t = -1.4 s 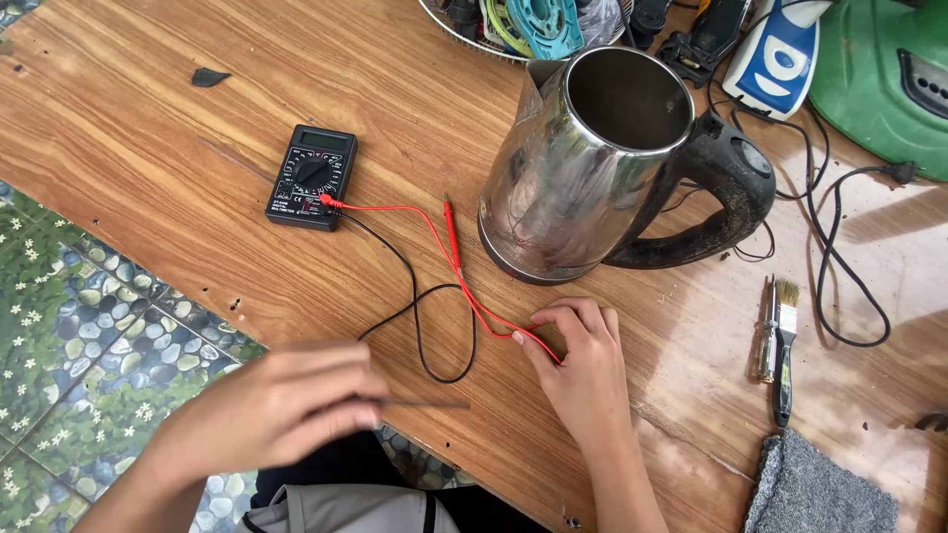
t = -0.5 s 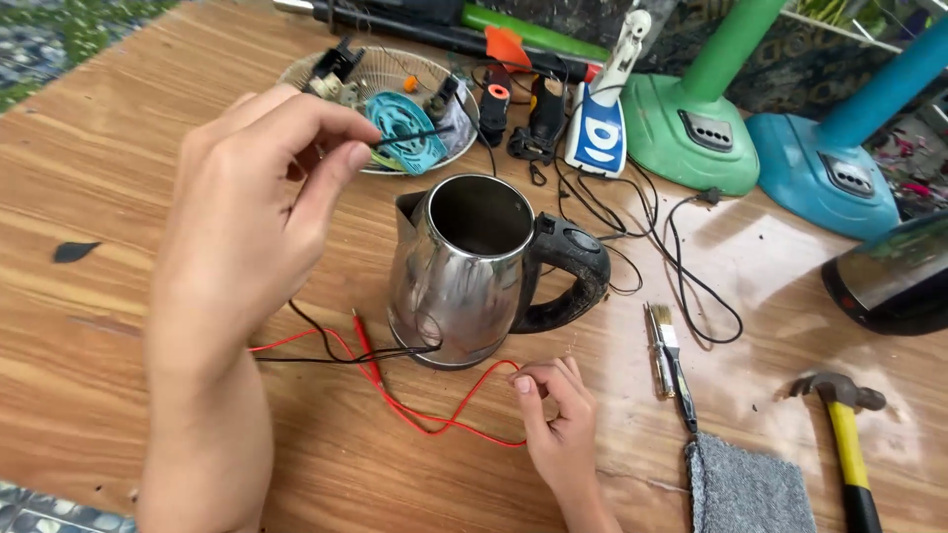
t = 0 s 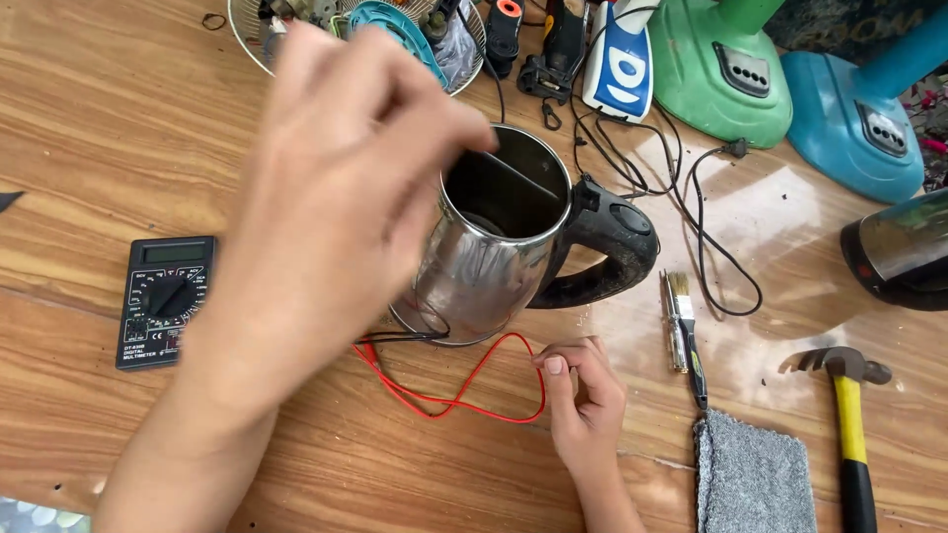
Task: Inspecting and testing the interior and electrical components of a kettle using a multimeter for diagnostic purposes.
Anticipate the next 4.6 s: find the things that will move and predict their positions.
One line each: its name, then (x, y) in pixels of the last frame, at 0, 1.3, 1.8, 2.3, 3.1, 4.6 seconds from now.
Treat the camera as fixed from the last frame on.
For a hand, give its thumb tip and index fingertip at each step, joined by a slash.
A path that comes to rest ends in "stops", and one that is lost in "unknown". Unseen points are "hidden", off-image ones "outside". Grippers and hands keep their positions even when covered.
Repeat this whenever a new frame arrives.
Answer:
black multimeter probe with lead: (492, 157) (551, 194) (560, 209) (558, 195) hidden (556, 203)
left hand: (434, 130)/(479, 129) (517, 215)/(532, 196) (519, 231)/(540, 213) (516, 210)/(537, 194) (589, 263)/(579, 261) (556, 209)/(537, 212)

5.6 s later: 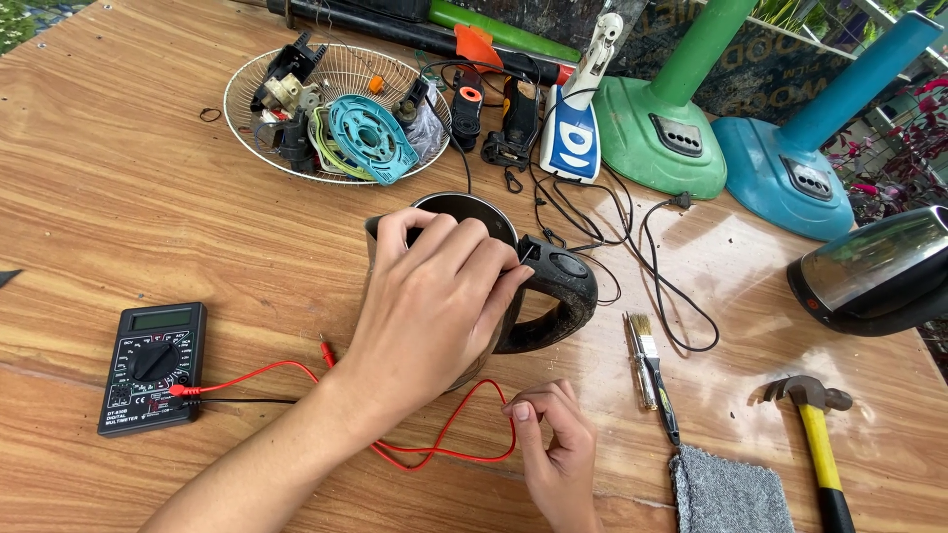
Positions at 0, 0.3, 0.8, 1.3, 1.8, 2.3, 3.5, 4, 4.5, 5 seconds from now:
left hand: (528, 266)/(502, 274) (535, 250)/(492, 275) (529, 248)/(489, 282) (527, 244)/(489, 287) (535, 258)/(496, 302) (530, 254)/(491, 300) (524, 274)/(494, 310) (523, 270)/(495, 299) (524, 253)/(491, 282) (532, 248)/(493, 291)

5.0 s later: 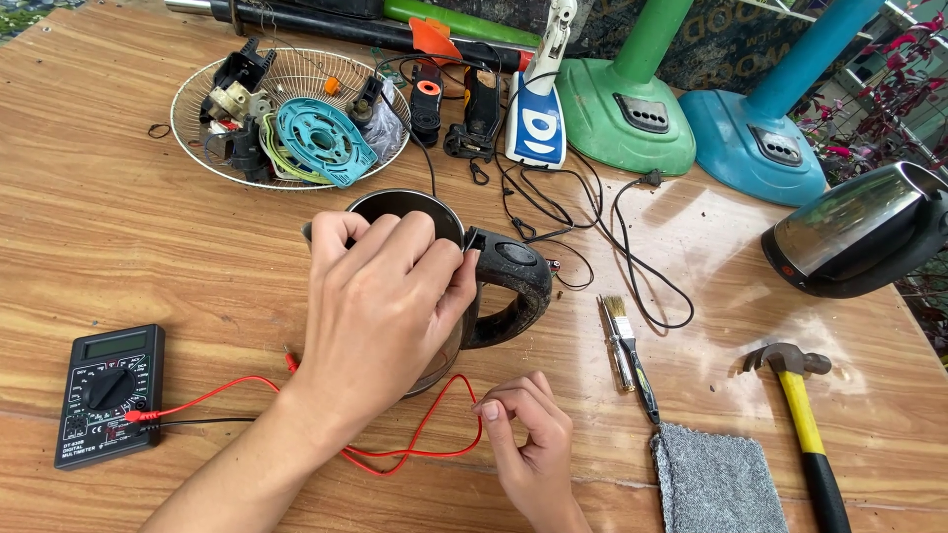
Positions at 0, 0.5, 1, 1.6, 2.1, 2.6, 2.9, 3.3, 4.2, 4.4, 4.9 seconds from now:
steel kettle with black handle, no lid: (447, 237) (447, 237) (447, 237) (447, 237) (447, 237) (447, 237) (444, 229) (427, 238) (436, 234) (433, 234) (414, 235)
left hand: (471, 240)/(433, 288) (474, 250)/(437, 292) (473, 249)/(435, 285) (471, 237)/(435, 277) (477, 256)/(445, 289) (479, 252)/(447, 279) (477, 253)/(446, 275) (461, 270)/(440, 290) (452, 259)/(426, 287) (451, 249)/(424, 286) (469, 276)/(448, 309)
right hand: (487, 401)/(479, 419) (488, 400)/(477, 419) (487, 399)/(480, 419) (488, 399)/(478, 417) (485, 400)/(475, 417) (554, 341)/(579, 296) (539, 263)/(517, 235) (481, 334)/(477, 259) (476, 343)/(476, 241) (476, 343)/(473, 243) (484, 336)/(472, 244)

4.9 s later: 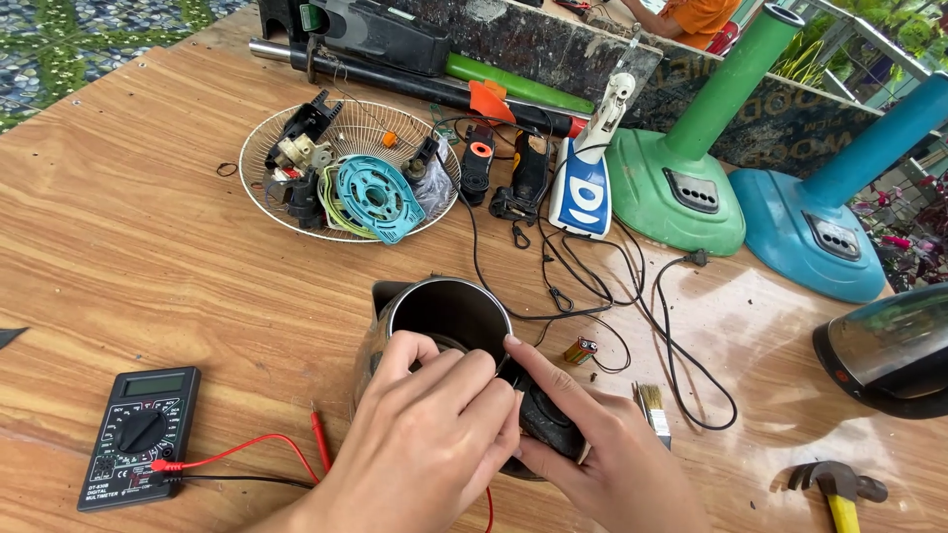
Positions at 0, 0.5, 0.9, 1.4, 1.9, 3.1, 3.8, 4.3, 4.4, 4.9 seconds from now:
steel kettle with black handle, no lid: (456, 343) (474, 340) (470, 333) (479, 329) (452, 398) (481, 385) (449, 381) stops
black multimeter probe with lead: hidden hidden hidden (483, 387) (469, 415) (492, 392) (321, 281) (344, 270) (348, 278) (378, 287)
left hand: (507, 389)/(483, 426) (504, 369)/(483, 407) (503, 380)/(486, 412) (504, 379)/(480, 402) (453, 443)/(445, 335) (473, 438)/(471, 405) (312, 289)/(319, 270) (316, 265)/(335, 253) (326, 274)/(340, 260) (359, 295)/(381, 275)
right hand: (513, 442)/(511, 341) (505, 449)/(509, 346) (505, 445)/(508, 341) (500, 451)/(509, 340) (522, 458)/(543, 385) (581, 400)/(586, 338) stops

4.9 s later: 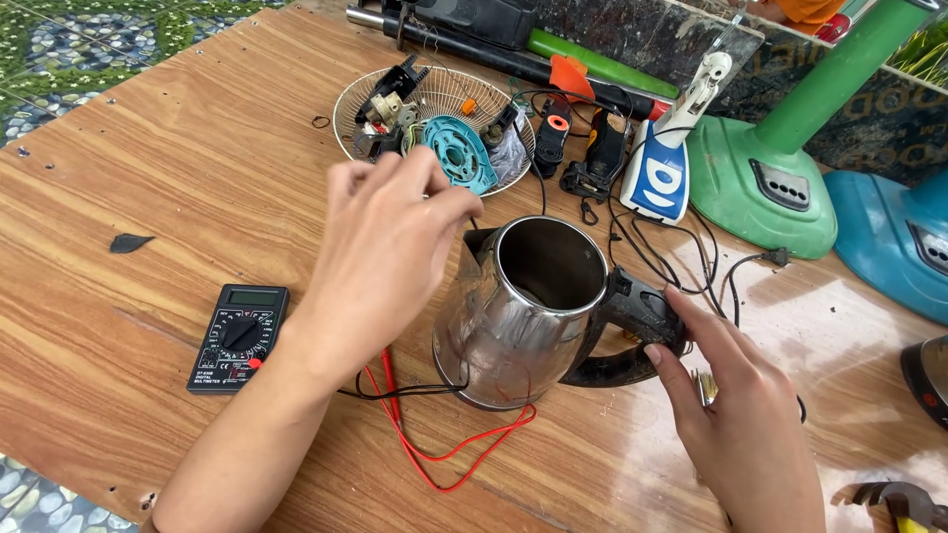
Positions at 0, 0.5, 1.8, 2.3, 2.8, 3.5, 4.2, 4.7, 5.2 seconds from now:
steel kettle with black handle, no lid: (524, 315) (525, 316) (540, 325) (516, 354) (487, 378) (475, 367) (468, 367) stops
black multimeter probe with lead: (472, 221) (503, 238) (494, 306) (455, 356) (433, 366) (447, 345) (439, 341) (441, 349) (444, 351)
left hand: (455, 225)/(477, 209) (498, 244)/(492, 227) (461, 286)/(464, 316) (378, 311)/(414, 368) (380, 331)/(382, 393) (384, 315)/(391, 361) (404, 311)/(418, 348) (401, 310)/(421, 338) (404, 313)/(426, 335)
right hand: (656, 355)/(670, 294) (647, 352)/(666, 292) (689, 328)/(644, 370) (682, 377)/(634, 371) (653, 423)/(619, 399) (582, 401)/(595, 418) (575, 403)/(589, 426) (567, 413)/(591, 438) (567, 414)/(588, 436)

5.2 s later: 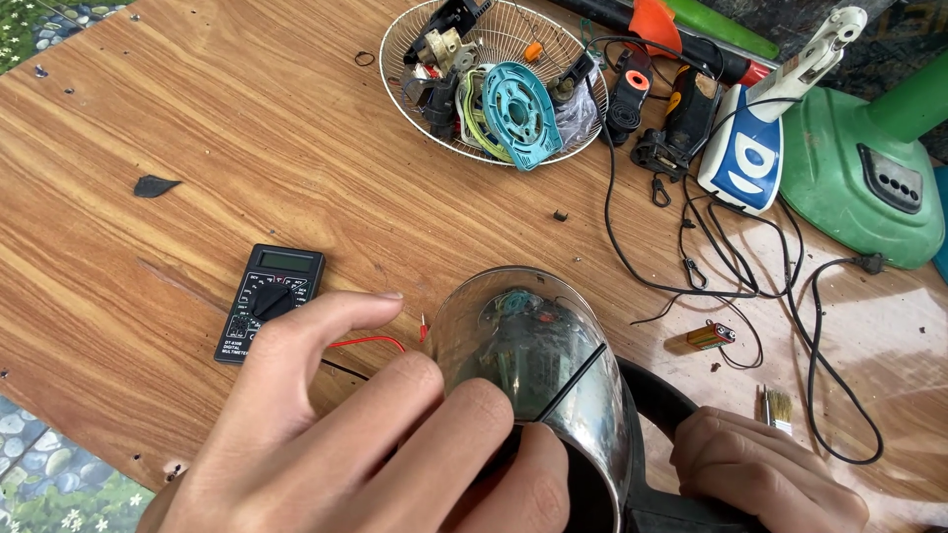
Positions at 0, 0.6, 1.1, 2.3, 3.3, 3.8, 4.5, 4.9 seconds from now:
steel kettle with black handle, no lid: (533, 388) (541, 390) (580, 363) (646, 358) (623, 292) (616, 288) stops
black multimeter probe with lead: (547, 410) (559, 413) (605, 389) (764, 281) (637, 284) (625, 282) stops
left hand: (493, 349)/(519, 381) (505, 344)/(545, 365) (536, 363)/(590, 382) (673, 371)/(657, 237) (616, 385)/(624, 212) (603, 375)/(619, 207) (616, 363)/(622, 206) (609, 366)/(621, 205)
right hand: (672, 477)/(687, 498) (676, 476)/(691, 502) (812, 437)/(716, 402) (797, 333)/(793, 294) (679, 283)/(642, 292) (669, 286)/(646, 284) (668, 292)/(656, 286) (663, 297)/(664, 282)

